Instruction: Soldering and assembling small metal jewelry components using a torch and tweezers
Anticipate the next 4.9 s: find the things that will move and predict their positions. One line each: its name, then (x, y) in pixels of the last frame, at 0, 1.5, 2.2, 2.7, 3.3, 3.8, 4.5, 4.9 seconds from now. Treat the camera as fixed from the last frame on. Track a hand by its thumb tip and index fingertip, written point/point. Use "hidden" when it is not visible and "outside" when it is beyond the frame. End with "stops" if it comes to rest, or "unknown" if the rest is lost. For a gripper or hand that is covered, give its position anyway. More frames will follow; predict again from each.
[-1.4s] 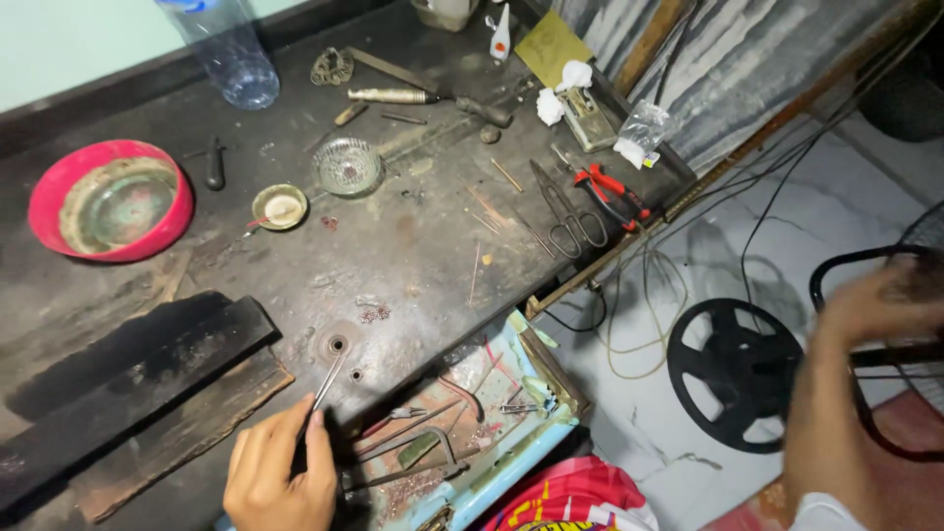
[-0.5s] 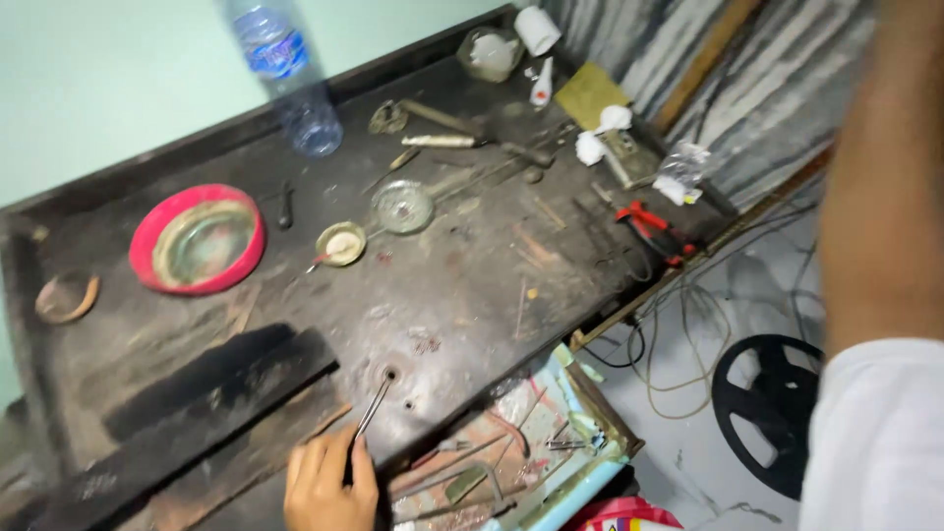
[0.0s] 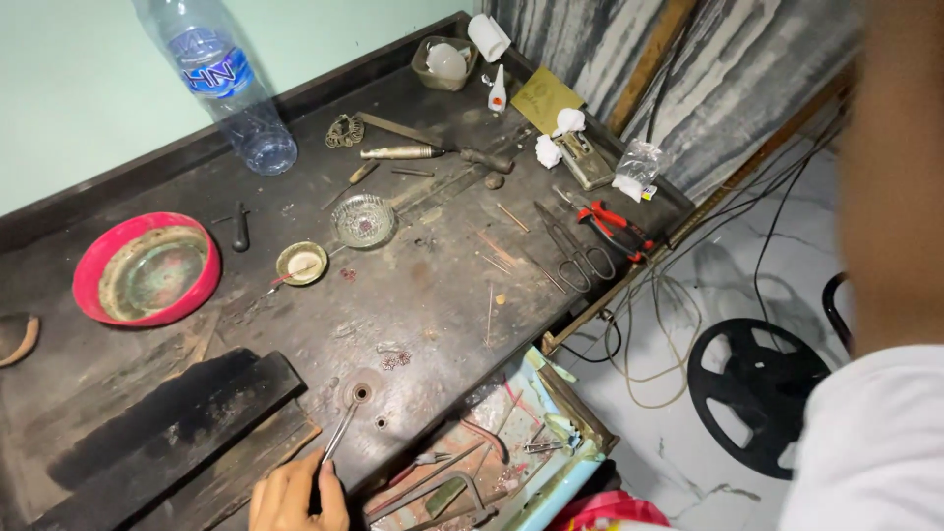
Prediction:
metal tweezers: (332, 442) (316, 450) (303, 459) (313, 451) (316, 451) (312, 454) (320, 456) (324, 455)
left hand: (321, 460)/(320, 452) (356, 482)/(343, 466) (325, 474)/(321, 457) (326, 471)/(320, 453) (320, 469)/(314, 454) (311, 472)/(305, 455) (320, 475)/(318, 459) (322, 475)/(320, 460)

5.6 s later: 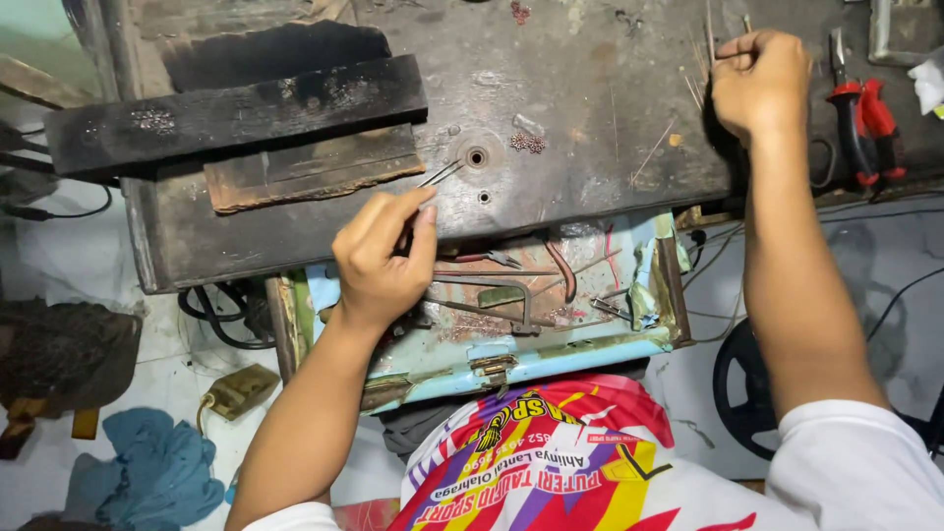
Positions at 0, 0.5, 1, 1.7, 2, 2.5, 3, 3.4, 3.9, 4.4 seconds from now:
thin copper wire: (711, 37) (718, 36) (745, 54) (605, 130) (560, 164) (549, 212) (543, 226) (540, 235) (551, 254) (554, 261)
dark metal mandrel rod: hidden hidden hidden (449, 200) (435, 207) (478, 211) (478, 210) (481, 238) (490, 254) (491, 260)
left hand: (427, 209)/(431, 195) (510, 273)/(530, 246) (514, 268)/(526, 254) (434, 189)/(440, 173) (420, 190)/(446, 177) (478, 230)/(477, 192) (480, 230)/(474, 194) (483, 241)/(485, 212) (491, 250)/(499, 236) (492, 250)/(498, 237)
right hand: (731, 65)/(717, 59) (726, 61)/(718, 60) (727, 61)/(734, 57) (591, 119)/(607, 118) (551, 161)/(572, 162) (541, 210)/(569, 210) (530, 226)/(558, 223) (508, 241)/(536, 234) (496, 251)/(503, 248) (496, 254)/(502, 255)

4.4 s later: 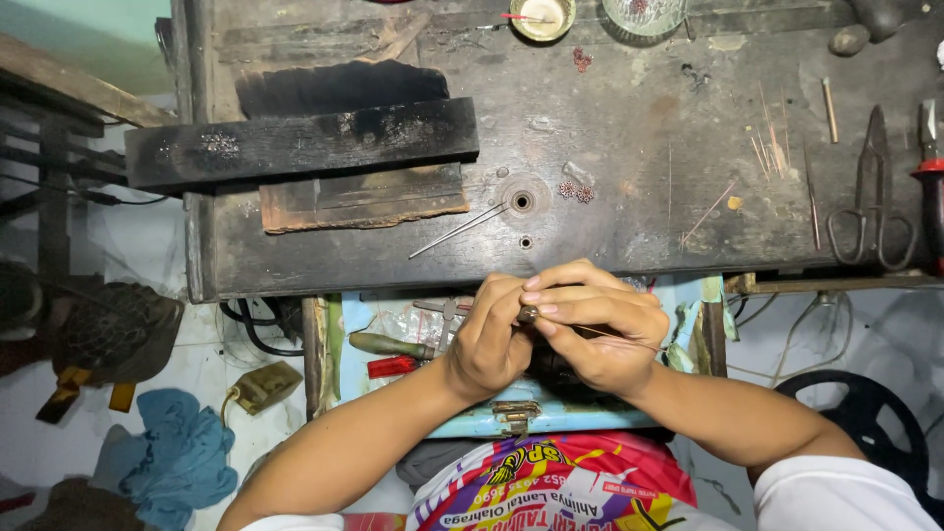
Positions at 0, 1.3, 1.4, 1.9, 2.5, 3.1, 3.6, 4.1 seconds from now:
thin copper wire: (593, 332) (619, 378) (573, 303) (595, 362) (597, 374) (603, 378) (601, 370) (608, 350)
dark metal mandrel rod: (527, 317) (529, 362) (533, 367) (531, 375) (526, 381) (526, 383) (530, 382) (518, 353)
left hand: (528, 307)/(536, 295) (556, 347)/(542, 348) (560, 361)/(539, 360) (543, 371)/(544, 370) (525, 379)/(536, 370) (529, 381)/(534, 377) (535, 378)/(534, 376) (544, 372)/(537, 360)
right hand: (533, 316)/(539, 317) (538, 371)/(543, 360) (542, 378)/(539, 349) (543, 394)/(524, 346) (534, 405)/(528, 369) (523, 402)/(542, 390) (521, 394)/(539, 391) (540, 366)/(550, 362)

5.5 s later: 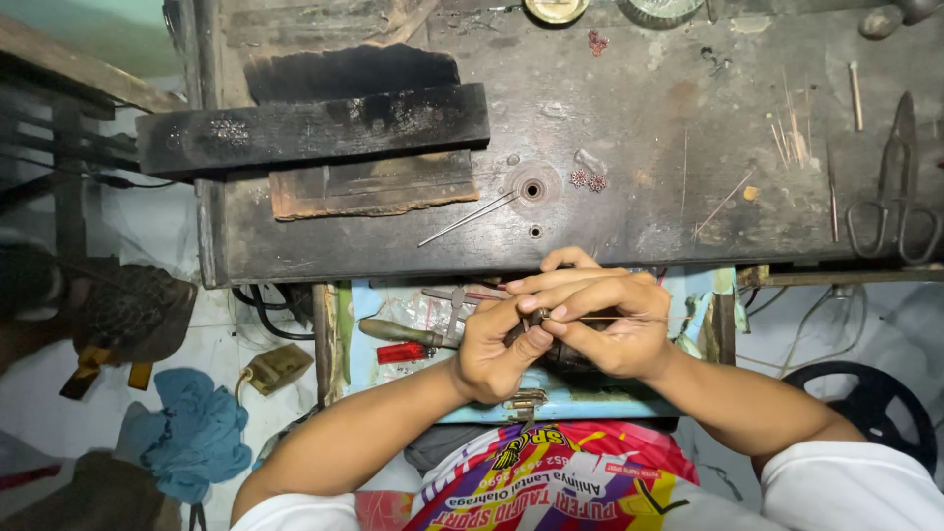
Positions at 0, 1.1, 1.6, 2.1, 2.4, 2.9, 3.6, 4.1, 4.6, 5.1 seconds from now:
thin copper wire: (608, 319) (587, 278) (584, 279) (582, 272) (587, 278) (580, 305) (596, 311) (604, 317) (601, 312) (617, 276)
dark metal mandrel rod: (531, 320) (498, 298) (494, 299) (494, 294) (499, 297) (513, 306) (520, 312) (526, 315) (527, 314) hidden
left hand: (540, 326)/(553, 332) (513, 296)/(533, 304) (508, 299)/(530, 307) (508, 291)/(528, 303) (510, 309)/(531, 305) (521, 309)/(532, 325) (527, 318)/(538, 330) (534, 321)/(542, 338) (535, 320)/(546, 329) (571, 314)/(570, 304)

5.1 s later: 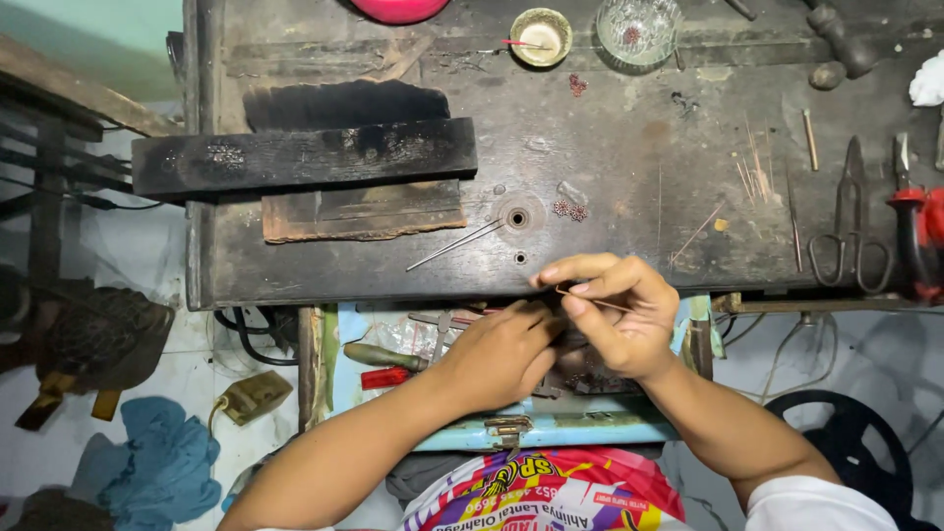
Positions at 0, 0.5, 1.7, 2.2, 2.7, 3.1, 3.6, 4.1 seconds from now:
thin copper wire: (608, 304) (537, 278) (510, 279) (511, 288) stops
small copper filigree flower: (578, 214) (578, 214) (529, 273) (526, 283) stops
left hand: (562, 341)/(561, 331) (515, 290)/(536, 288) (494, 277)/(503, 281) (494, 287)/(509, 292) stops
right hand: (565, 299)/(576, 301) (542, 276)/(533, 275) (529, 287)/(529, 261) (522, 294)/(527, 271) (524, 297)/(528, 277) stops

